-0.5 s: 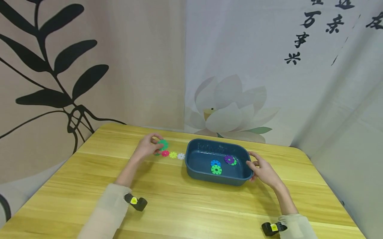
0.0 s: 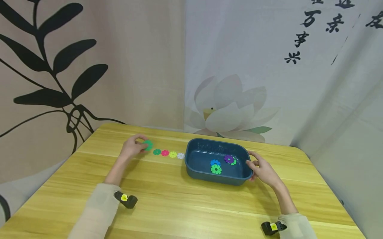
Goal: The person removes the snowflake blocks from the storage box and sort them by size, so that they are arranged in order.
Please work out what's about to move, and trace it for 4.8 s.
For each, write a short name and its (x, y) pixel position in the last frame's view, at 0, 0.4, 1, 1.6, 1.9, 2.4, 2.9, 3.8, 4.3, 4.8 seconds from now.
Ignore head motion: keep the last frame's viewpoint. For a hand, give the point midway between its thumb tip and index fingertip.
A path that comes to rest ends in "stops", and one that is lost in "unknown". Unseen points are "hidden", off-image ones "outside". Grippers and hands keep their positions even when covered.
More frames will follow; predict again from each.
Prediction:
light green snowflake block: (217, 169) (217, 169) (217, 169) (217, 169) (217, 169) (217, 169) (217, 169) (218, 170) (218, 163) (215, 151)
left hand: (145, 142) (142, 147) (144, 149) (144, 147) (155, 142) (181, 143) (201, 151) (214, 168) (214, 161) (212, 149)

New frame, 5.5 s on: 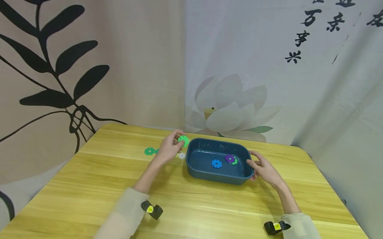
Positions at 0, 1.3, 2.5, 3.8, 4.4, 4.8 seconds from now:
light green snowflake block: (184, 141) (138, 149) (140, 151) stops
left hand: (182, 139) (135, 146) (145, 142) (211, 154) (215, 160) (214, 162)

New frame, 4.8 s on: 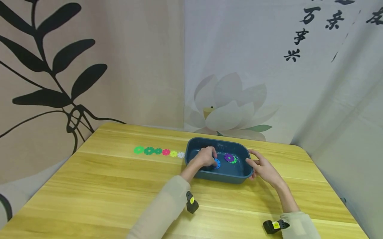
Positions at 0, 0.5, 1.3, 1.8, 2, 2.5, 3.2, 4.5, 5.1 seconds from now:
blue snowflake block: (217, 163) (213, 156) (192, 145) (167, 141) (155, 143) (131, 145) (128, 149) stops
left hand: (213, 161) (212, 154) (190, 143) (164, 139) (153, 139) (129, 142) (125, 146) (159, 138) (194, 144)

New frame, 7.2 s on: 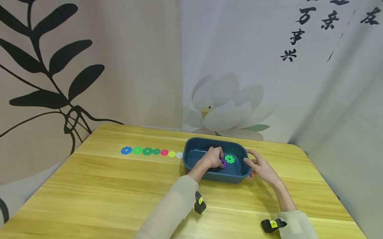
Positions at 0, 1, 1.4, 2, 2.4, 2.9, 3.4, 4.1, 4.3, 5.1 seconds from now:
purple snowflake block: (223, 163) (203, 144) (185, 139) (151, 137) (128, 140) (114, 147) (116, 148) stops
left hand: (220, 162) (201, 141) (183, 137) (149, 135) (125, 137) (111, 144) (112, 147) (114, 144) (122, 140) (157, 138)

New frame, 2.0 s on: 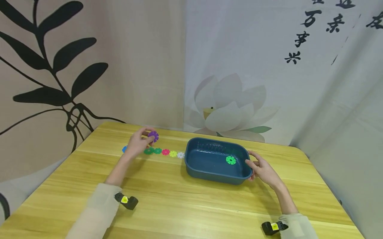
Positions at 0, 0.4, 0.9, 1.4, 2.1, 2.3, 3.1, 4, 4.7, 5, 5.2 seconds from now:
purple snowflake block: (153, 137) (130, 139) (116, 146) (118, 147) stops
left hand: (151, 134) (127, 136) (113, 143) (114, 145) (116, 143) (124, 139) (159, 138) (208, 152) (227, 160) (230, 162) (229, 162)

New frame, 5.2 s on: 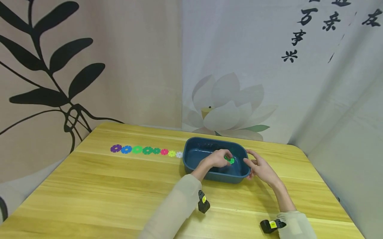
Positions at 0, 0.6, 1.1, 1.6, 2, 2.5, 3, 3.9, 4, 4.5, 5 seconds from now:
light green snowflake block: (230, 160) (227, 165) (228, 165) (224, 157) (214, 153) (196, 150) (175, 147) (121, 141) (115, 142) (104, 146) (106, 148)
left hand: (228, 161) (224, 166) (226, 162) (222, 154) (213, 151) (194, 147) (173, 145) (117, 138) (111, 138) (98, 143) (100, 145)

